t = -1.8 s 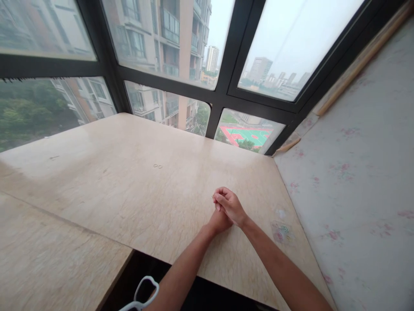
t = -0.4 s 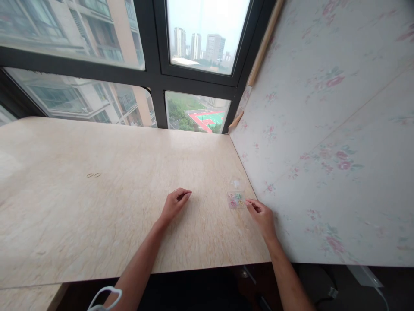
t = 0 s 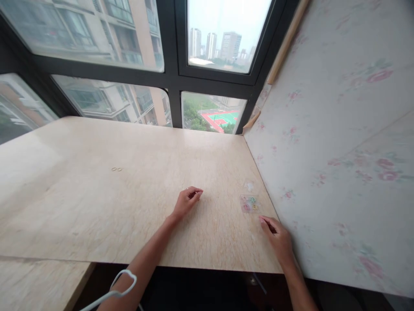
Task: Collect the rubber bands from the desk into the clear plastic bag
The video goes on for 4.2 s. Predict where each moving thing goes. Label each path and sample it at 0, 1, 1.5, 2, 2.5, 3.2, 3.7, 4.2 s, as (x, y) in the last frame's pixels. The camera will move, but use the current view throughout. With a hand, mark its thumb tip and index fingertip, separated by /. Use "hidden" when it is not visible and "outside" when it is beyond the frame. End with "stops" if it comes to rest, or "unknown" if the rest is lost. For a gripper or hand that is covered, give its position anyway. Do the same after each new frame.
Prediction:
yellow rubber band: (120, 169) (120, 169) (115, 170) (124, 168) (209, 176) (258, 203) (260, 203) hidden
left hand: (201, 193)/(203, 194) (114, 171)/(116, 174) (113, 174)/(113, 176) (124, 164)/(124, 169) (209, 176)/(208, 177) (256, 203)/(258, 205) (259, 204)/(261, 206) (243, 195)/(246, 195)

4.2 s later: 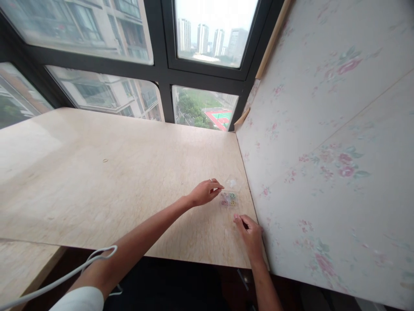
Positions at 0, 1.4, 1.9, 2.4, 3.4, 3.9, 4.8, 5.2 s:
yellow rubber band: (105, 160) (105, 166) (106, 171) (129, 173) (236, 204) (236, 203) hidden hidden
right hand: (236, 216)/(235, 226) (102, 163)/(106, 165) (105, 167)/(108, 166) (128, 172)/(131, 176) (238, 201)/(238, 209) (239, 203)/(237, 202) (233, 183)/(235, 173) (225, 184)/(226, 173)

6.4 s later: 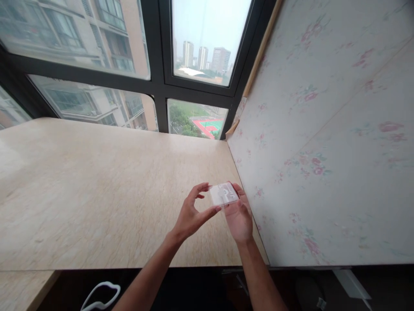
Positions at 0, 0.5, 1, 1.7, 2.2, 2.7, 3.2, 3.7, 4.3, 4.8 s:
clear plastic lid: (224, 194) (230, 202) stops
left hand: (219, 208)/(210, 184) (226, 209)/(225, 190) (225, 210)/(224, 193) (226, 211)/(225, 195) (226, 210)/(225, 196) (226, 211)/(224, 196) (213, 219)/(210, 201) (148, 231)/(153, 235) (148, 240)/(151, 247) (145, 248)/(147, 256)
right hand: (239, 199)/(235, 182) (237, 210)/(239, 195) (234, 209)/(237, 195) (235, 209)/(233, 198) (236, 208)/(231, 201) (235, 210)/(234, 201) (238, 215)/(238, 208) (187, 217)/(182, 234) (177, 225)/(176, 240) (176, 224)/(175, 240)

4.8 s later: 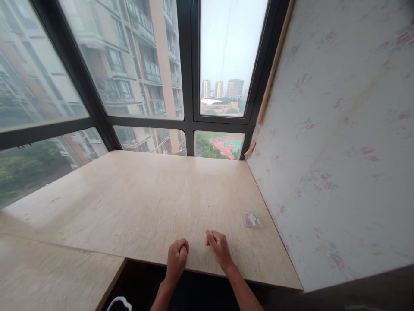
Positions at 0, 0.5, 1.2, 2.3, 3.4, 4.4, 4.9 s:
clear plastic box: (253, 221) (253, 221) (251, 220) (184, 225) (179, 223) (180, 224) (182, 224)
clear plastic lid: (253, 219) (253, 219) (251, 218) (184, 222) (178, 221) (180, 222) (182, 222)
bunch of pink, purple and yellow rubber bands: (250, 223) (250, 223) (249, 221) (183, 226) (178, 224) (179, 225) (181, 225)
left hand: (184, 248)/(186, 255) (186, 247)/(185, 254) (186, 248)/(187, 256) (181, 228)/(179, 216) (178, 227)/(176, 214) (180, 228)/(176, 215) (181, 229)/(178, 216)
right hand: (208, 231)/(207, 246) (209, 230)/(207, 247) (254, 227)/(250, 210) (187, 229)/(187, 216) (179, 226)/(181, 227) (183, 227)/(179, 226) (185, 227)/(180, 225)

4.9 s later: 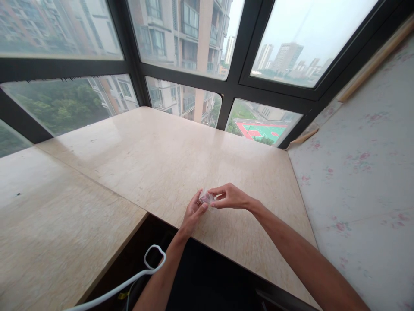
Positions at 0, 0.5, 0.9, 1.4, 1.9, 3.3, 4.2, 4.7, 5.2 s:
clear plastic box: (206, 199) (208, 200) (185, 194) (168, 174) (177, 162) (286, 221) (288, 224) stops
clear plastic lid: (207, 197) (212, 193) (241, 196) (280, 226) (283, 226) (285, 198) (282, 199) stops
bunch of pink, purple and yellow rubber bands: (205, 200) (206, 200) (183, 195) (174, 177) (178, 174) (178, 174) (179, 173) (190, 168) (185, 164)
bunch of green rubber bands: hidden (212, 201) (189, 194) (169, 182) (175, 176) stops
left hand: (205, 203)/(202, 188) (205, 202)/(207, 190) (178, 189)/(187, 184) (175, 169)/(167, 170) (182, 160)/(179, 159) (290, 235)/(289, 213) (185, 176)/(171, 167) (196, 171)/(194, 169) (191, 164)/(187, 168)
right hand: (212, 205)/(205, 199) (218, 200)/(211, 188) (247, 202)/(242, 190) (282, 226)/(277, 216) (290, 226)/(283, 216) (283, 202)/(292, 192) (251, 219)/(247, 214) (233, 212)/(230, 211) (221, 211)/(218, 211)

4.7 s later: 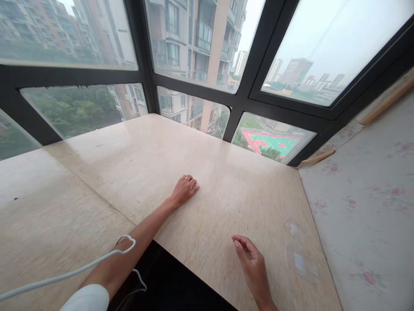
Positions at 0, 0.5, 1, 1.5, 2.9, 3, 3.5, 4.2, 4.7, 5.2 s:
bunch of pink, purple and yellow rubber bands: (193, 184) (188, 180) (169, 161) (170, 160) (167, 172) stops
left hand: (199, 187)/(196, 184) (194, 178)/(189, 182) (177, 163)/(174, 158) (179, 156)/(175, 154) (158, 163)/(161, 162) (156, 161)/(158, 160) (178, 168)/(179, 166) (189, 155)/(189, 156) (190, 192)/(185, 184) (181, 195)/(183, 190)
right hand: (236, 242)/(233, 239) (223, 239)/(220, 238) (226, 238)/(222, 237) (229, 237)/(225, 235) (230, 237)/(227, 234) (230, 236)/(227, 234) (230, 237)/(227, 235) (230, 236)/(227, 234) (234, 233)/(230, 229) (256, 178)/(258, 174)

